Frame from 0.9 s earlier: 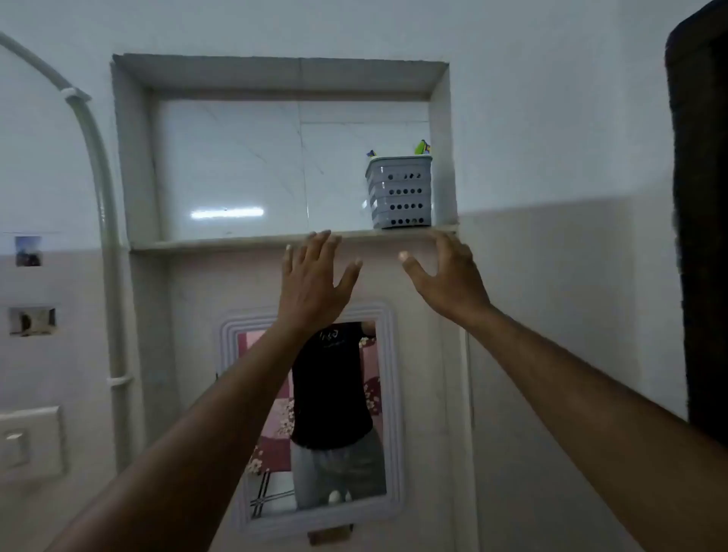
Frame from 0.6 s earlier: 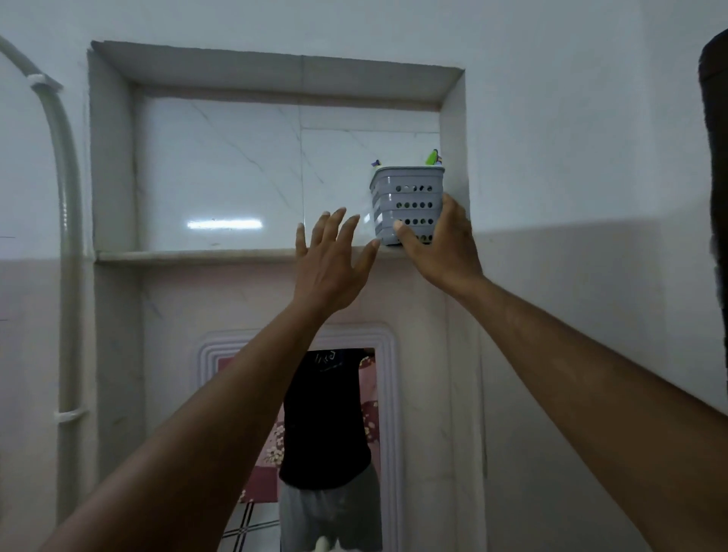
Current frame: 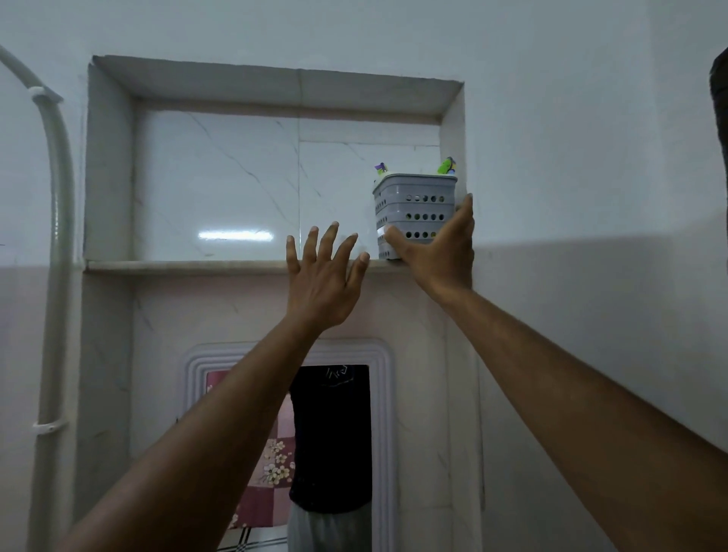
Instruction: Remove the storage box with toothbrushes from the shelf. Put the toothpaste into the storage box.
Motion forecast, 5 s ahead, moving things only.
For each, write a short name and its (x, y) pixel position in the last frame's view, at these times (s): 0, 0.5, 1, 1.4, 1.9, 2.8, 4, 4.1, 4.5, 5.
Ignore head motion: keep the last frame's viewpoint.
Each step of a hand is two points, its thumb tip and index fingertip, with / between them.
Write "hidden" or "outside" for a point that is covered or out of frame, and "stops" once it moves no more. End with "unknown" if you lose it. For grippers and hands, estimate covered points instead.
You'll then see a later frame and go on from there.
grey perforated toothbrush storage box: (415, 215) (436, 225) (450, 366) outside outside outside outside outside outside outside
left hand: (360, 258)/(350, 233) (361, 247)/(348, 222) (366, 361)/(346, 326) outside outside outside outside outside outside outside
right hand: (386, 227)/(468, 194) (391, 225)/(476, 197) (404, 373)/(491, 333) outside outside outside outside outside outside outside

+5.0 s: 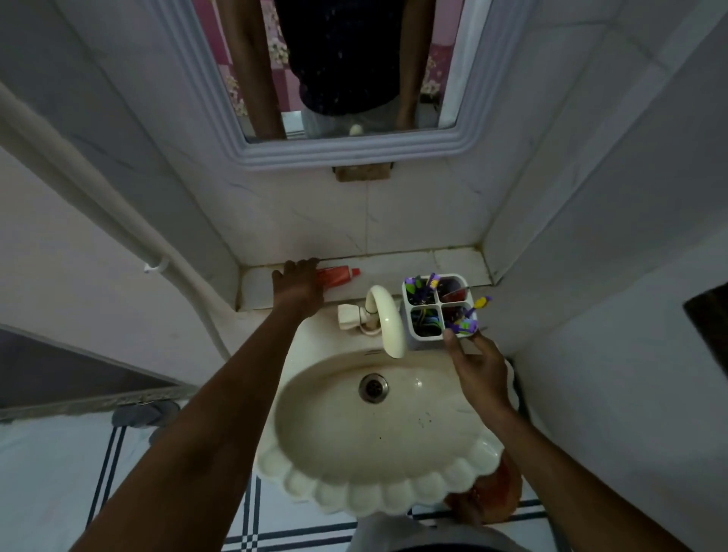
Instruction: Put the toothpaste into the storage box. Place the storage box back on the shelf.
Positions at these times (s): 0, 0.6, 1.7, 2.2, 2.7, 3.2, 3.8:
grey perforated toothbrush storage box: (439, 311) (437, 315) (442, 318) (480, 287) outside hidden hidden
red toothpaste tube with white cap: (453, 293) (453, 293) (449, 293) (494, 239) hidden hidden hidden
orange-red toothpaste tube with red cap: (328, 277) (401, 260) (440, 334) (489, 275) hidden hidden hidden
left hand: (318, 287)/(314, 261) (381, 276)/(380, 258) (420, 287)/(409, 281) (429, 278)/(411, 257) outside unknown
right hand: (449, 331)/(451, 331) (448, 330)/(448, 329) (416, 353)/(483, 305) (442, 297)/(515, 253) outside unknown

